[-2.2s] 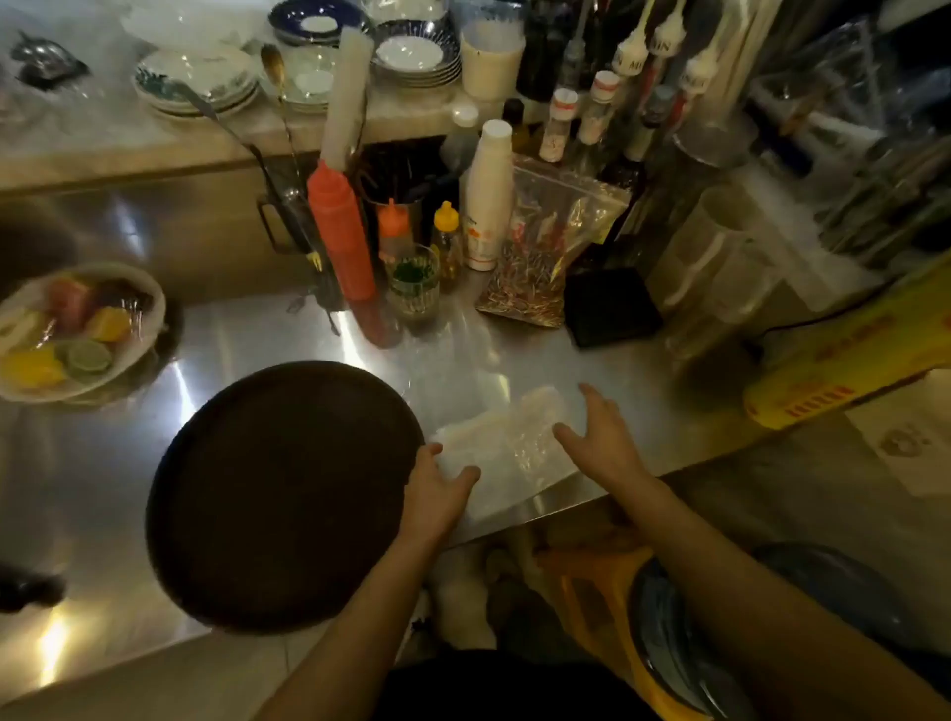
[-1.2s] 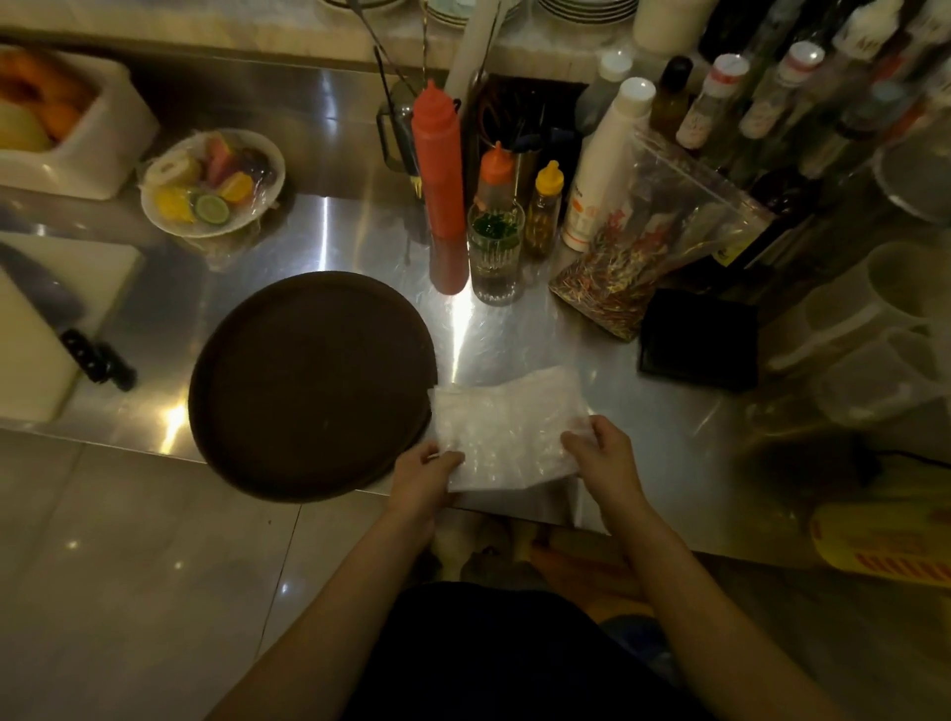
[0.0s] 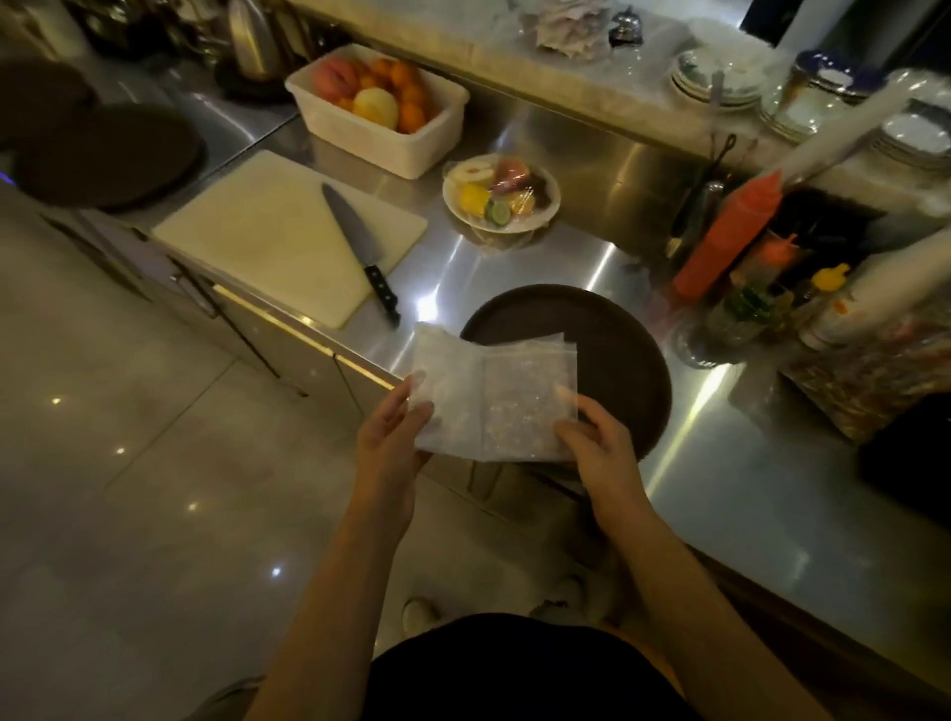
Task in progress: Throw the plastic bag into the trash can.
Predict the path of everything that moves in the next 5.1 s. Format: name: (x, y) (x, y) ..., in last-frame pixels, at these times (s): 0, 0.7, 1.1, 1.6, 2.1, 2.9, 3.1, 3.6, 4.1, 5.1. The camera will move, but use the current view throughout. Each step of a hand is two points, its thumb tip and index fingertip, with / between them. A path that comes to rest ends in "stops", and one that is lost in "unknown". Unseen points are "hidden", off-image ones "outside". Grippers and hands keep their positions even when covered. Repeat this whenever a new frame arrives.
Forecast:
clear plastic bag: (492, 397) (412, 351) (461, 302) (461, 282) (415, 281) (382, 275) (398, 266) (422, 318) (259, 405) outside
left hand: (430, 404)/(421, 372) (368, 366)/(376, 349) (456, 328)/(416, 309) (474, 323)/(422, 279) (419, 312)/(397, 282) (360, 296)/(355, 277) (373, 310)/(372, 298) (377, 352)/(375, 339) (245, 456)/(242, 446) outside
right hand: (559, 418)/(553, 393) (446, 371)/(440, 341) (496, 326)/(481, 301) (490, 283)/(481, 291) (443, 277)/(443, 279) (424, 279)/(421, 265) (434, 279)/(434, 263) (436, 292)/(433, 281) (317, 375)/(319, 363) outside

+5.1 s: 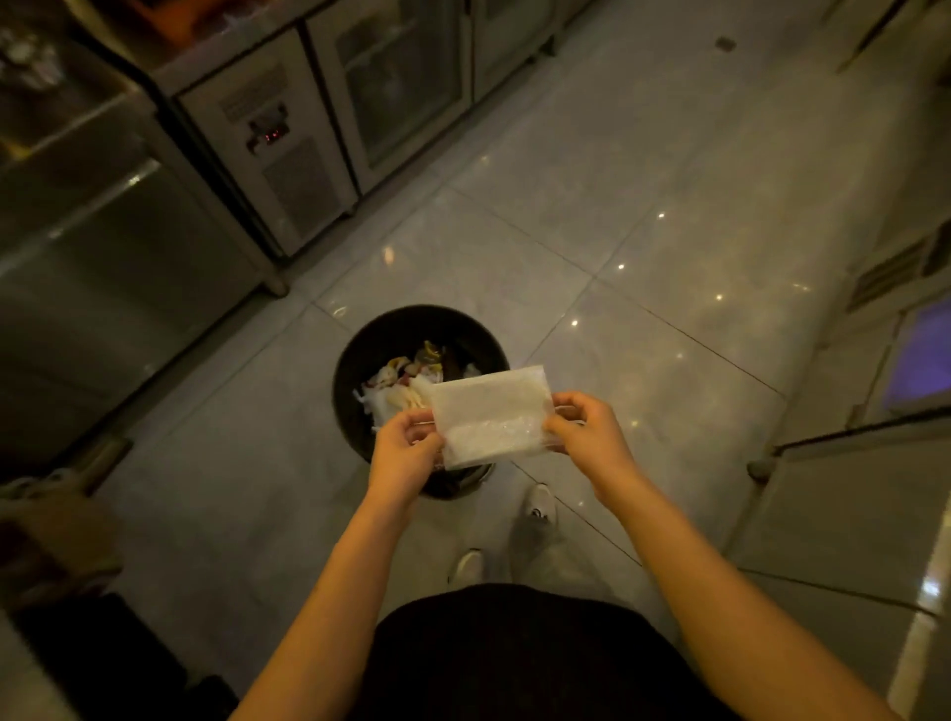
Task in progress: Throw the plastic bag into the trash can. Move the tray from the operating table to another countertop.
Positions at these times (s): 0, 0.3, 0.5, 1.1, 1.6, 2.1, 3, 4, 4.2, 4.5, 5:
clear plastic bag: (492, 416) (481, 376) (462, 365) (401, 359) (387, 356) (387, 356) hidden hidden hidden hidden hidden
left hand: (441, 436)/(439, 416) (430, 418)/(416, 401) (422, 413)/(406, 400) (399, 414)/(386, 400) (394, 386)/(385, 379) (479, 336)/(478, 324) outside outside outside outside outside
right hand: (546, 418)/(539, 403) (522, 385)/(515, 374) (506, 379)/(499, 369) (459, 375)/(459, 361) (450, 358)/(462, 344) (539, 338)/(555, 318) outside outside outside outside outside

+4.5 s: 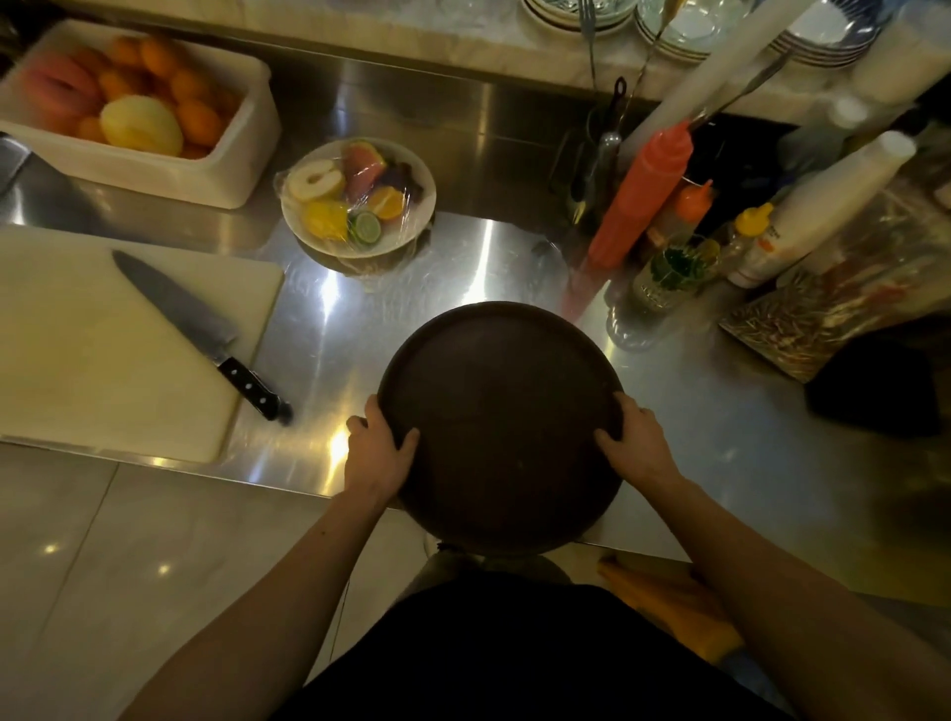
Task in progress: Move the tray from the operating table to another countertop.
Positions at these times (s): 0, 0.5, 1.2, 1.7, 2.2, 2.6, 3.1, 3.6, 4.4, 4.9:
round dark brown tray: (499, 427) (503, 427) (459, 382) (279, 371) outside outside outside outside outside outside
left hand: (418, 430)/(379, 399) (423, 414)/(370, 395) (350, 393)/(268, 383) (57, 406)/outside outside outside outside outside outside outside
right hand: (597, 432)/(616, 395) (600, 407)/(614, 386) (564, 330)/(573, 297) (417, 299)/(437, 248) outside outside outside outside outside outside

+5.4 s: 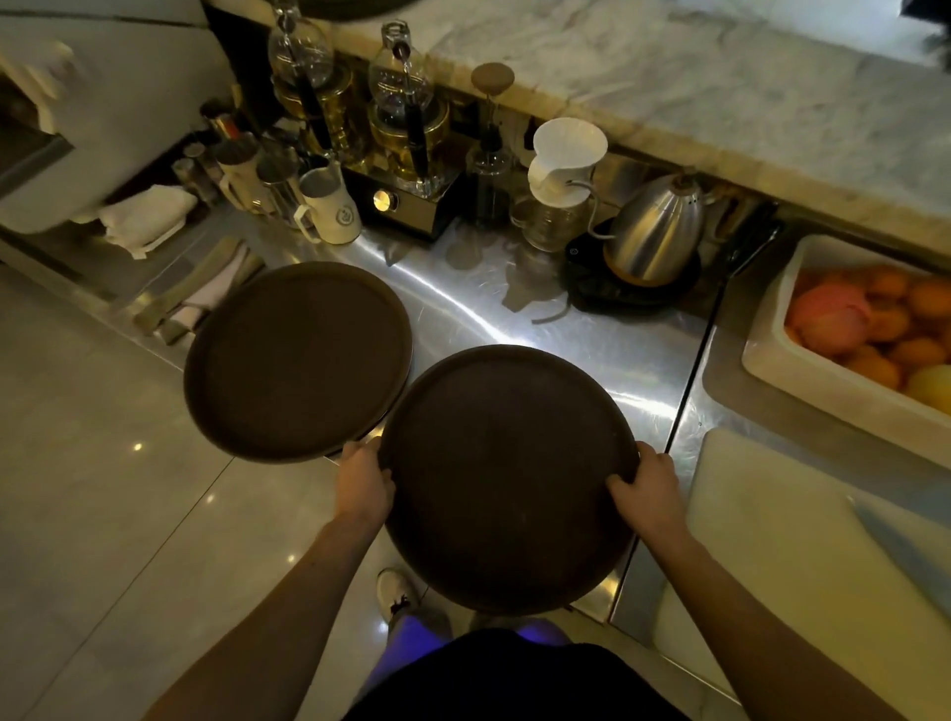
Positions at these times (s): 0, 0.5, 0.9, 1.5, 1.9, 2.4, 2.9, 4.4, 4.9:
round dark brown tray: (297, 361) (297, 361) (297, 361) (297, 361) (297, 361) (297, 361) (297, 361) (249, 396) (251, 457)
left hand: (380, 474)/(387, 441) (384, 472)/(388, 444) (389, 474)/(388, 451) (341, 468)/(329, 449) (136, 525)/(135, 495) (75, 499)/(61, 472) (169, 385)/(148, 375) (152, 400)/(121, 366) (148, 439)/(123, 388)
right hand: (609, 475)/(626, 452) (610, 477)/(630, 451) (606, 480)/(627, 457) (506, 468)/(532, 411) (302, 494)/(319, 429) (241, 438)/(259, 379) (324, 327)/(350, 288) (337, 384)/(380, 349) (353, 481)/(407, 441)

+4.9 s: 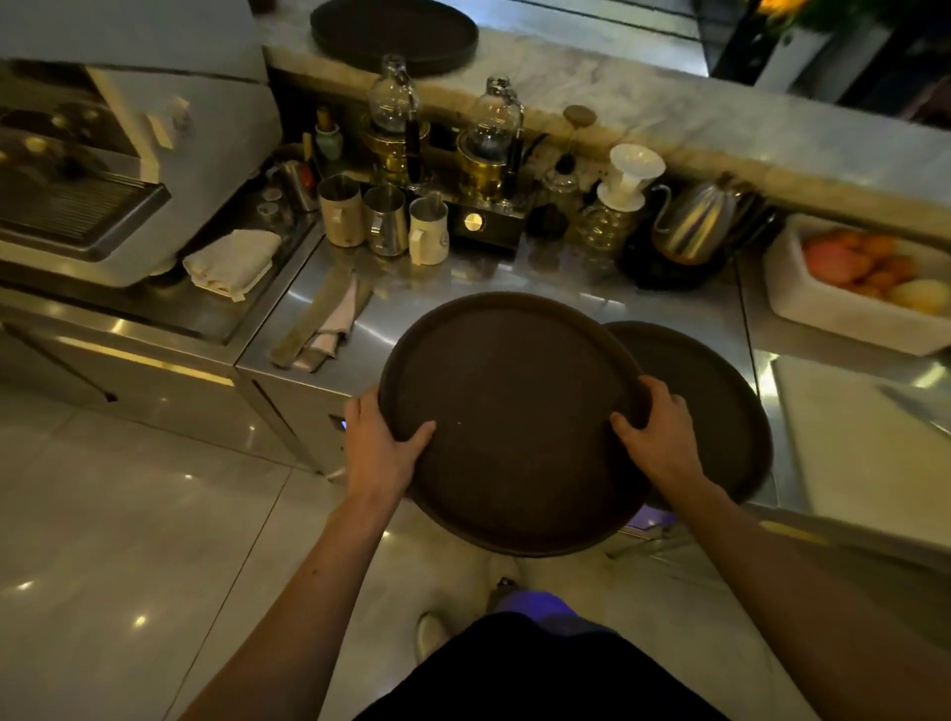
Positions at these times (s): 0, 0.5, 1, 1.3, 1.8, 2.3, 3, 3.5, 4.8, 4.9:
round dark brown tray: (516, 422) (623, 433) (697, 433) (683, 426) (644, 417) (646, 408) (659, 417) (653, 422) (669, 412) (669, 411)
left hand: (434, 421)/(385, 385) (546, 420)/(501, 377) (598, 415)/(576, 393) (578, 409)/(564, 389) (546, 387)/(540, 373) (552, 380)/(545, 363) (568, 396)/(559, 377) (569, 406)/(553, 398) (580, 381)/(566, 390) (578, 379)/(565, 388)
right hand: (615, 417)/(644, 378) (719, 441)/(749, 407) (791, 431)/(805, 400) (771, 427)/(784, 395) (729, 428)/(749, 404) (736, 424)/(747, 403) (758, 434)/(757, 415) (747, 450)/(751, 442) (776, 422)/(762, 428) (774, 423)/(764, 429)

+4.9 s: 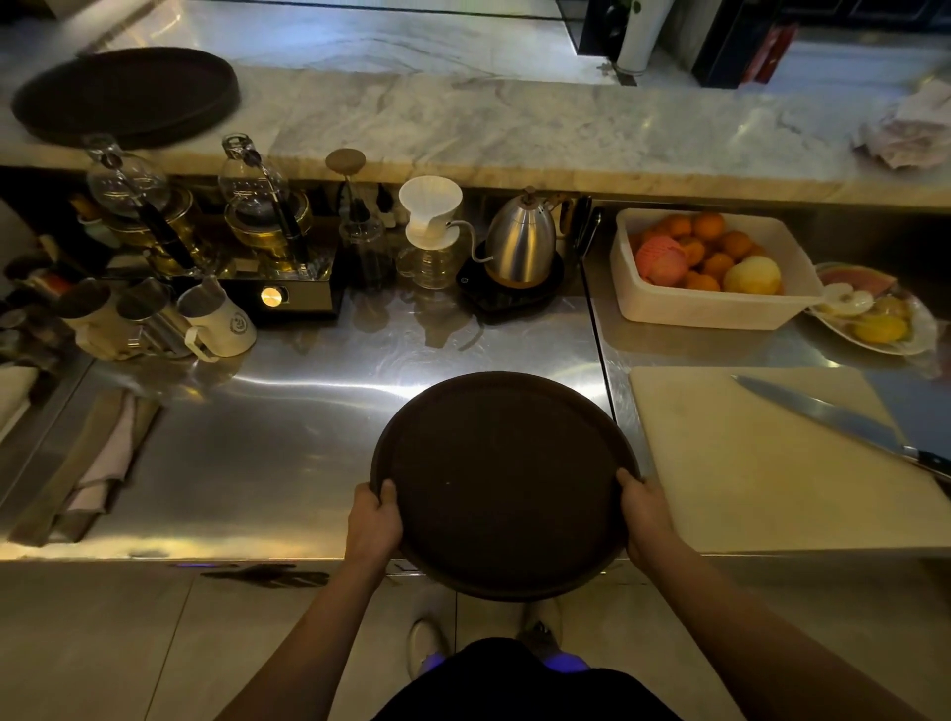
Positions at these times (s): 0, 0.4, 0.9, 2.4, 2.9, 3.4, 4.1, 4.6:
round dark brown tray: (505, 485) (484, 469) (467, 448) outside outside (24, 20) (106, 67) (124, 93)
left hand: (388, 479)/(385, 485) (354, 453)/(358, 456) (305, 440)/(312, 432) outside outside outside outside (14, 98)/(20, 110)
right hand: (618, 471)/(612, 477) (603, 468)/(605, 464) (599, 446)/(607, 432) (153, 274)/(200, 243) (159, 95)/(204, 90) (176, 5)/(187, 20) (203, 50)/(223, 67) (218, 73)/(231, 87)

